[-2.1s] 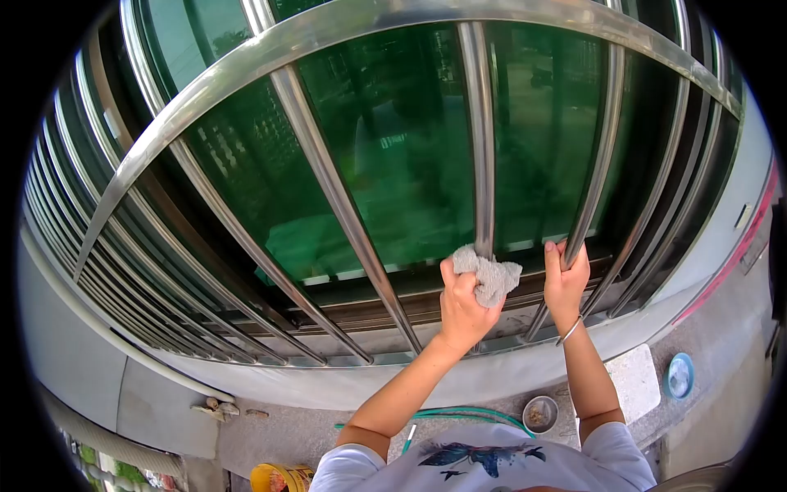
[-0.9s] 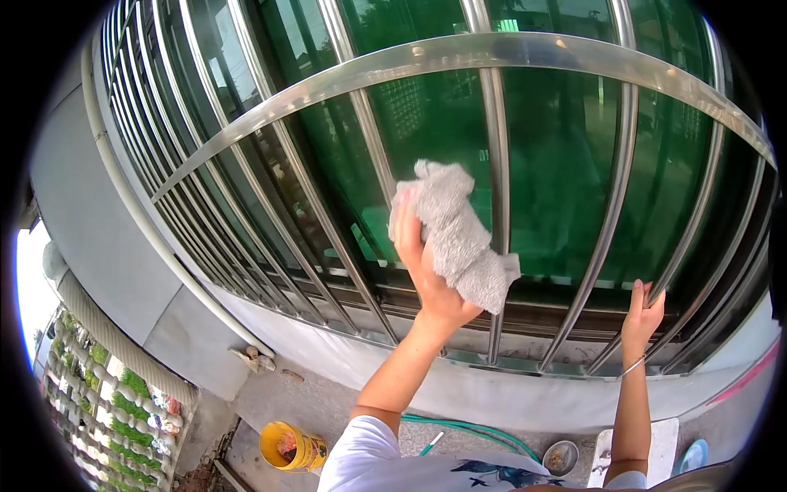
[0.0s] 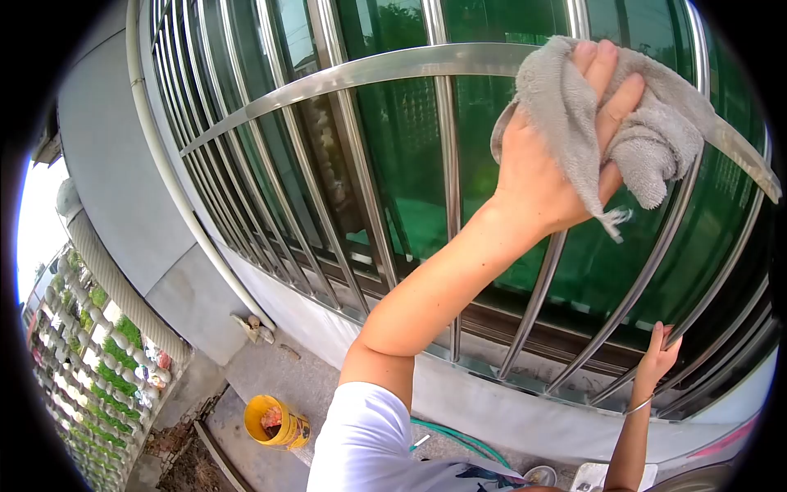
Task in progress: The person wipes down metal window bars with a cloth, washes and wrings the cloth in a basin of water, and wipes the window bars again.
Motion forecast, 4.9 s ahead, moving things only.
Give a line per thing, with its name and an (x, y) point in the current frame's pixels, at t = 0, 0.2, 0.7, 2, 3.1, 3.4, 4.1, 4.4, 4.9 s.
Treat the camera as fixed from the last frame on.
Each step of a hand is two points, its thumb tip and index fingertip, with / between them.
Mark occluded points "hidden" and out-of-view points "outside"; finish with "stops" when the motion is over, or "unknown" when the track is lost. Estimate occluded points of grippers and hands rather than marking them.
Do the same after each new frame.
gray cloth: (609, 123) (415, 70) (673, 368) hidden hidden hidden (762, 220) (715, 179) (701, 190)
left hand: (612, 153)/(619, 75) (458, 86)/(438, 51) (641, 347)/(678, 312) (475, 168)/(468, 188) (480, 170)/(471, 188) stops
right hand: (662, 322)/(661, 332) (661, 323)/(661, 332) (665, 379)/(685, 332) unknown

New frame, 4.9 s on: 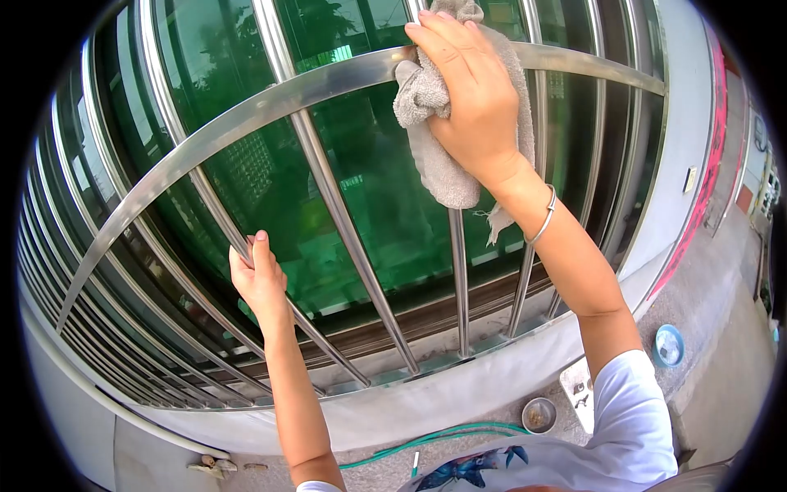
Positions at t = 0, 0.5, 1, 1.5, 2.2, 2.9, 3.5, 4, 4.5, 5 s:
gray cloth: (440, 117) (357, 140) (335, 146) (231, 307) (216, 168) (317, 128) (417, 61) outside outside (268, 96)
left hand: (260, 230)/(260, 246) (263, 236)/(261, 249) (264, 237)/(261, 250) (265, 248)/(259, 240) (262, 238)/(263, 252) stops
right hand: (428, 76)/(408, 26) (286, 72)/(326, 55) (308, 111)/(269, 79) (191, 229)/(169, 248) (221, 142)/(187, 146) (293, 78)/(287, 80) (401, 11)/outside outside unknown

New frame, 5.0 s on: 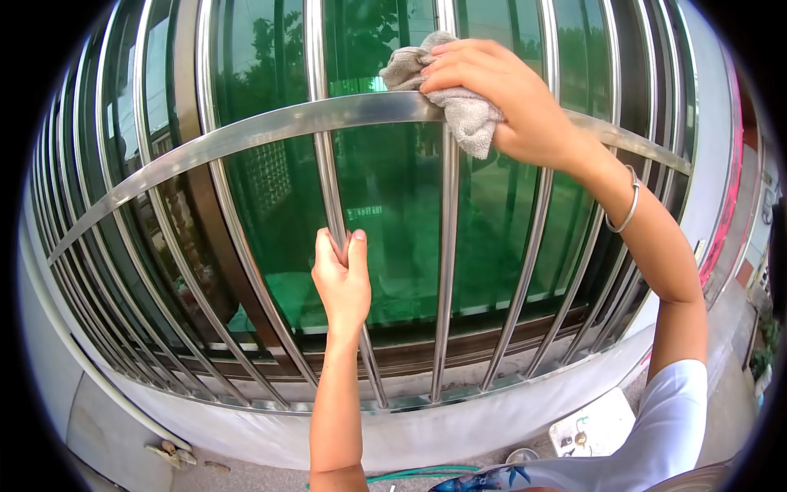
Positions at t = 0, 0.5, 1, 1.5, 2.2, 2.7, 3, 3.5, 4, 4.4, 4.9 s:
gray cloth: (453, 98) (532, 72) (527, 144) (372, 161) (477, 143) (481, 170) (595, 169) (686, 199) (616, 375) (556, 364) (351, 367)
left hand: (357, 232)/(350, 246) (357, 230)/(349, 250) (358, 234)/(350, 250) (360, 232)/(354, 246) (360, 234)/(353, 246) (362, 236)/(357, 245) (359, 236)/(356, 239) (352, 234)/(353, 237) (367, 246)/(354, 243) (549, 391)/(552, 340) (359, 371)/(341, 355)
right hand: (472, 97)/(442, 92) (525, 64)/(516, 42) (534, 148)/(519, 118) (386, 153)/(356, 134) (497, 142)/(473, 113) (491, 142)/(472, 119) (600, 159)/(609, 133) (690, 192)/(696, 177) (626, 367)/(621, 361) (596, 366)/(574, 336) (667, 307)/(587, 331)

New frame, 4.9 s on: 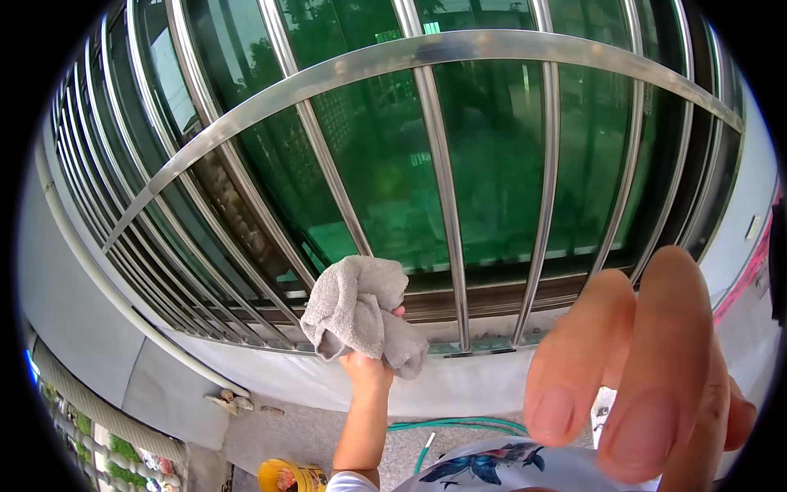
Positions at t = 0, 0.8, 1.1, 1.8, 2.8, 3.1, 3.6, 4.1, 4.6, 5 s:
gray cloth: (360, 311) (557, 99) (434, 125) (313, 155) (375, 359) (300, 335) (383, 285) (418, 351) (301, 273) (205, 114)
left hand: (365, 315)/(354, 300) (517, 100)/(546, 57) (445, 109)/(438, 58) (270, 157)/(259, 110) (352, 355)/(375, 340) (295, 339)/(292, 317) (397, 291)/(395, 278) (415, 354)/(418, 343) (319, 247)/(297, 224) (215, 89)/(194, 75)
right hand: (637, 301)/(520, 306) (608, 47)/(605, 49) (608, 46)/(605, 55) (592, 38)/(583, 33) (588, 39)/(578, 27) (589, 32)/(579, 27) (582, 28)/(576, 51) (584, 37)/(581, 56) (582, 33)/(576, 50) (585, 33)/(580, 49)

